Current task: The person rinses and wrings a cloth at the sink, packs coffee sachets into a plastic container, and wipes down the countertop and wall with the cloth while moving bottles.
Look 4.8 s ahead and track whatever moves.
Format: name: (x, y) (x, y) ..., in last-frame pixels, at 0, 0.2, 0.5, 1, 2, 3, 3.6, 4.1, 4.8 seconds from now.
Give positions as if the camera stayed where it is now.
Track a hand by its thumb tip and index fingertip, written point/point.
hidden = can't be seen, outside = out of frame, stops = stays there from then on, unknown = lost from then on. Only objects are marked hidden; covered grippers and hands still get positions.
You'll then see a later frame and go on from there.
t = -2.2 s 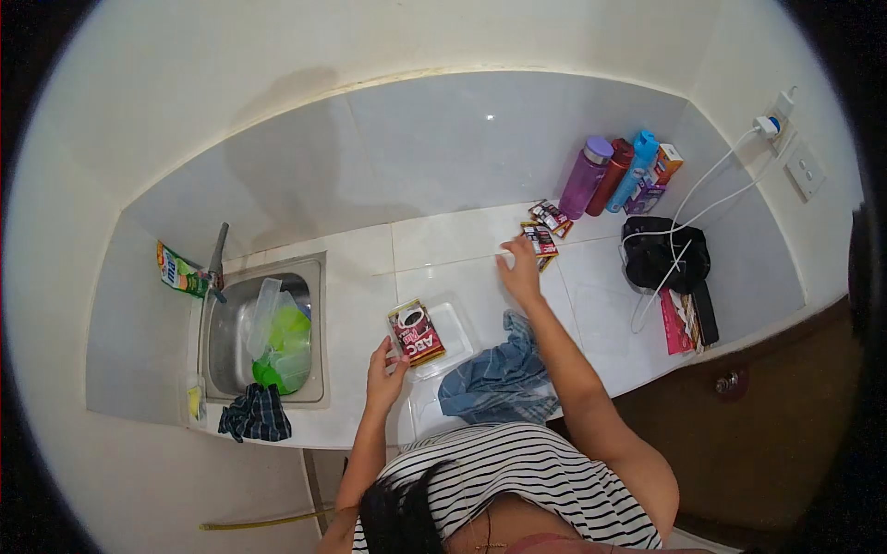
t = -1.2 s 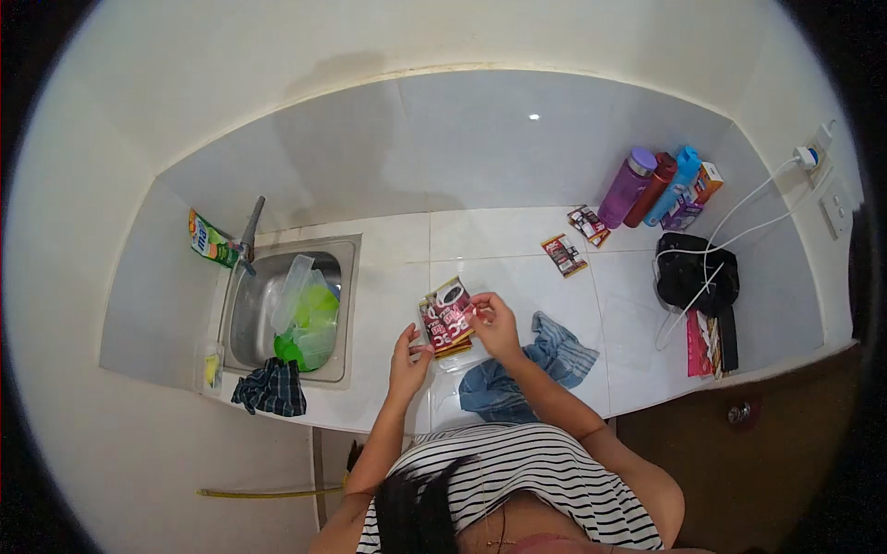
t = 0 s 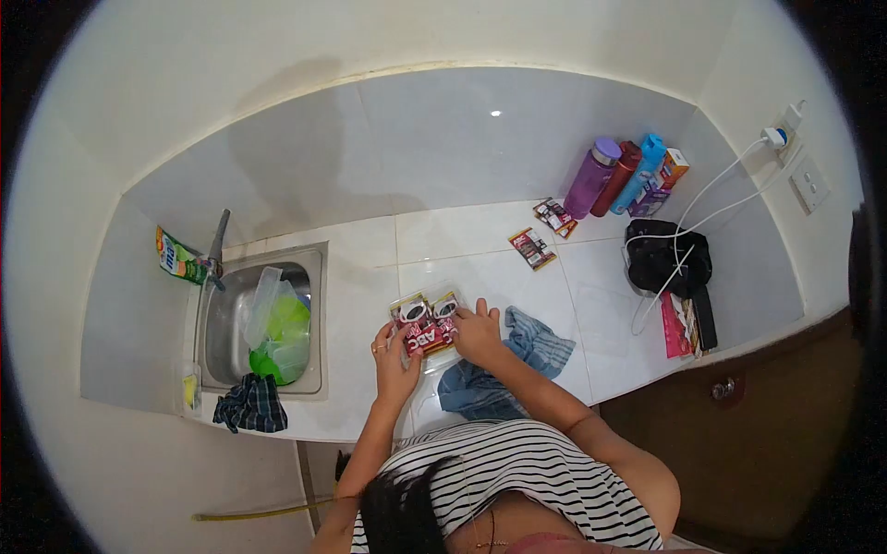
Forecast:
red ABC coffee sachet: (532, 249) (532, 249) (527, 250) (472, 286) (449, 313) (455, 317) (455, 317) (455, 317) hidden
red ABC coffee sachet: (554, 217) (554, 217) (554, 217) (554, 217) (554, 217) (554, 217) (556, 213) (552, 234) (474, 304)
clear plastic container: (432, 328) (436, 329) (436, 329) (439, 332) (434, 327) (435, 328) (439, 328) (459, 330) (459, 333)
left hand: (419, 352)/(407, 327) (418, 353)/(408, 330) (416, 352)/(409, 331) (420, 340)/(410, 320) (409, 346)/(406, 335) (414, 350)/(407, 334) (405, 354)/(390, 319) (439, 365)/(426, 332) (437, 354)/(421, 325)
right hand: (457, 336)/(458, 322) (476, 292)/(477, 278) (527, 271)/(535, 254) (492, 280)/(485, 275) (465, 300)/(462, 273) (492, 279)/(491, 267) (549, 233)/(556, 214) (561, 243)/(559, 236) (493, 300)/(488, 291)

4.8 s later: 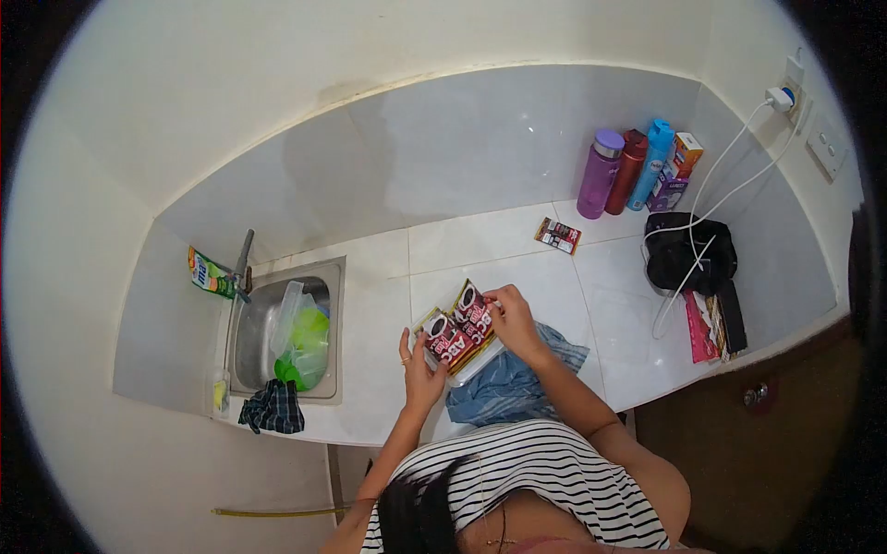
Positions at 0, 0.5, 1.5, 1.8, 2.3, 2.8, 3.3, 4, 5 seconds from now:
red ABC coffee sachet: (559, 235) (559, 235) (495, 286) (468, 317) stops
clear plastic lid: hidden hidden hidden hidden (608, 320) (597, 333) (492, 297) (450, 331) (469, 329)
left hand: (439, 361)/(422, 332) (444, 362)/(424, 332) (446, 360)/(422, 331) (445, 361)/(422, 331) (447, 362)/(423, 332) (440, 363)/(420, 328) (437, 358)/(416, 328) (417, 333)/(410, 321) (486, 371)/(449, 311)
right hand: (493, 306)/(487, 297) (484, 309)/(483, 296) (518, 276)/(511, 269) (489, 311)/(486, 302) (539, 290)/(543, 273) (579, 314)/(599, 294) (511, 250)/(517, 257) (458, 290)/(464, 279) (460, 294)/(465, 287)

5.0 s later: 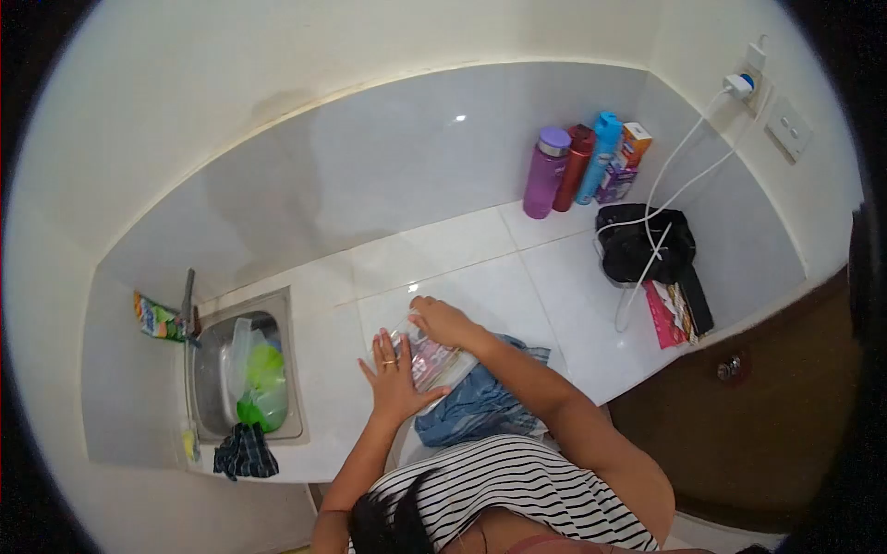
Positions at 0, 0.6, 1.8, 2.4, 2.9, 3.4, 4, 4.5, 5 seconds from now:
clear plastic container: (431, 360) (422, 362) (411, 340) stops
clear plastic lid: (427, 355) (418, 357) (408, 336) stops
dark plaid cloth: (245, 453) (245, 453) (235, 452) (305, 409) (360, 426) (304, 456) (199, 446) (151, 450) (149, 404)
left hand: (451, 393)/(403, 336) (447, 394)/(397, 340) (259, 446)/(242, 452) (264, 423)/(289, 414) (362, 428)/(369, 432) (256, 444)/(281, 456) (199, 430)/(188, 404) (153, 463)/(145, 469) (179, 426)/(178, 426)
right hand: (412, 317)/(416, 308) (415, 347)/(416, 309) (437, 336)/(437, 319) (367, 415)/(359, 383) (337, 423)/(325, 403) (301, 493)/(298, 480) (176, 474)/(195, 457) (131, 373)/(147, 414) (113, 383)/(137, 393)

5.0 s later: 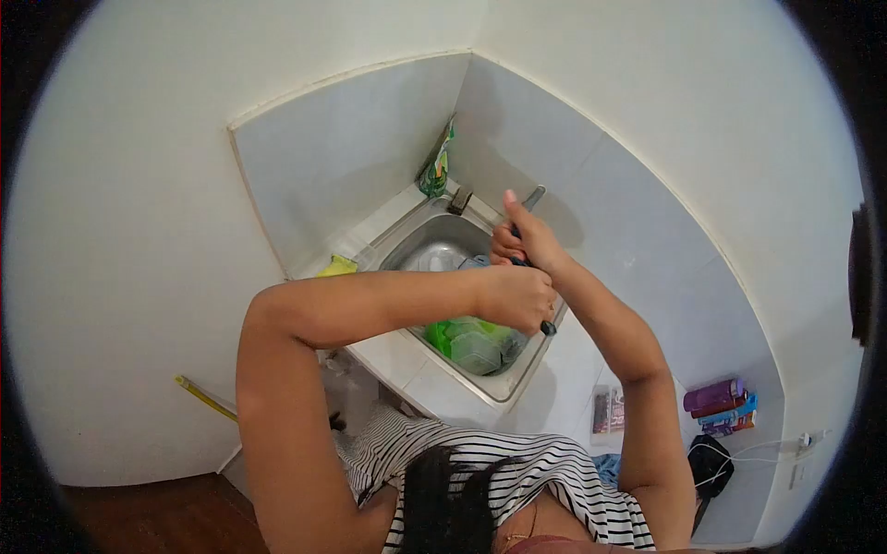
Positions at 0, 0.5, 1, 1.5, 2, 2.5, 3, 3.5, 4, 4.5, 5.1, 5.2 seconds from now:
dark plaid cloth: (528, 271) (515, 272) (505, 272) (497, 272) (526, 313) (645, 414) (678, 510) (690, 537) (714, 491) (658, 454) (660, 437) (662, 445)
light blue striped cloth: (607, 470) (607, 470) (607, 470) (607, 470) (607, 470) (607, 470) (607, 470) (610, 476) (596, 472) (585, 462) stops
left hand: (519, 323)/(514, 319) (491, 277)/(489, 270) (491, 268)/(494, 261) (485, 304)/(493, 304) (541, 274)/(538, 256) (648, 402)/(645, 379) (650, 505)/(664, 495) (632, 500)/(654, 484) (619, 485)/(629, 482) (605, 480)/(617, 470) stops
right hand: (509, 189)/(528, 243) (447, 205)/(461, 229) (438, 205)/(450, 220) (450, 221)/(460, 249) (550, 313)/(526, 303) (670, 408)/(661, 403) (709, 507)/(704, 509) (720, 530)/(711, 535) (746, 476)/(738, 483) (665, 438)/(677, 435) (663, 427)/(672, 415) (666, 432)/(677, 424)

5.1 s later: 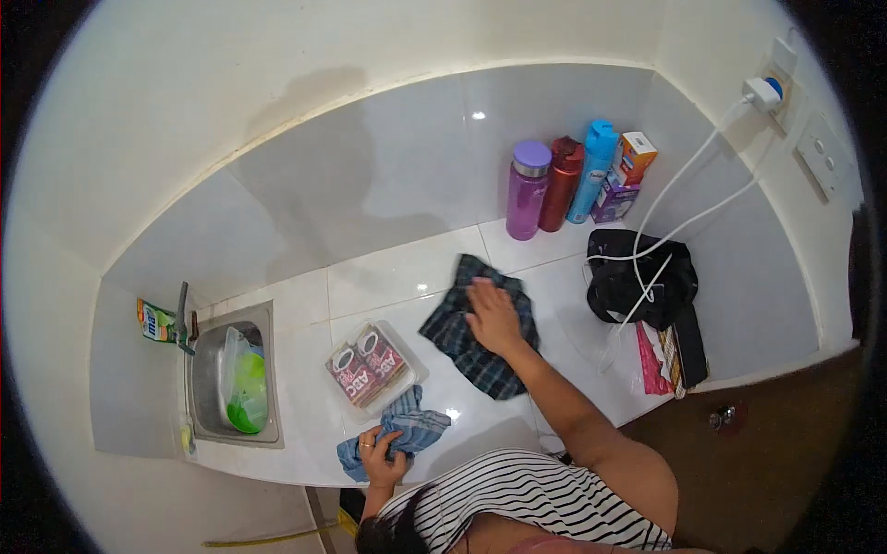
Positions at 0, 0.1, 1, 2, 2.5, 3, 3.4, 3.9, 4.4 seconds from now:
dark plaid cloth: (482, 327) (504, 326) (486, 297) (529, 338) (531, 337) (526, 297) (512, 271) (515, 328) (557, 333)
light blue striped cloth: (394, 435) (394, 438) (314, 439) hidden hidden (319, 435) stops
purple water bottle: (527, 190) (527, 190) (527, 190) (535, 192) (512, 201) (394, 229) (385, 231) (392, 218) (392, 218)
red water bottle: (561, 184) (561, 184) (561, 184) (561, 184) (561, 184) (561, 184) (561, 184) (562, 185) (545, 194)
left hand: (396, 452)/(398, 435) (397, 450)/(397, 435) (317, 430)/(299, 415) (550, 174)/(540, 131) (511, 189)/(499, 155) (391, 215)/(375, 184) (379, 216)/(359, 185) (572, 170)/(569, 121) (553, 180)/(544, 148)
right hand: (469, 314)/(474, 286) (492, 308)/(504, 282) (467, 275)/(477, 249) (493, 332)/(501, 301) (493, 331)/(502, 300) (497, 269)/(525, 246) (482, 249)/(491, 227) (483, 314)/(485, 289) (532, 309)/(553, 284)

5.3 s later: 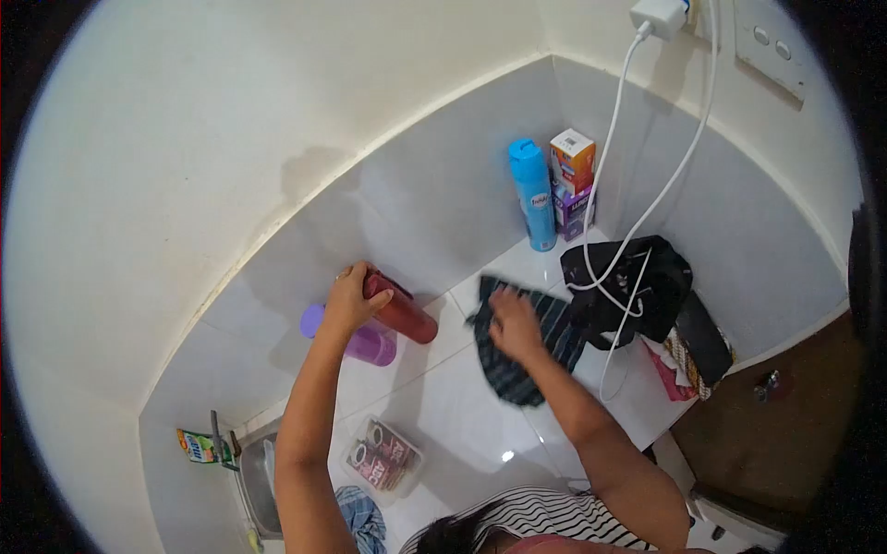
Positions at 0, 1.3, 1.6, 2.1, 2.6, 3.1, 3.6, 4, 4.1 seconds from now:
dark plaid cloth: (527, 339) (546, 358) (538, 313) (494, 362) (511, 321) (536, 351) (535, 406) (525, 358) (521, 399)
blue spray can: (534, 195) (530, 207) (481, 198) (470, 189) (440, 224) (443, 262) (447, 262) stops
left hand: (388, 298)/(371, 274) (533, 198)/(514, 160) (477, 181)/(452, 145) (466, 171)/(440, 133) (438, 207)/(409, 167) (442, 248)/(423, 216) (439, 248)/(425, 211) stops
right hand: (493, 326)/(494, 295) (518, 340)/(533, 312) (520, 289)/(543, 265) (457, 362)/(445, 337) (476, 309)/(479, 280) (507, 330)/(511, 299) (503, 393)/(503, 359) (493, 336)/(505, 306) (482, 384)/(491, 351)

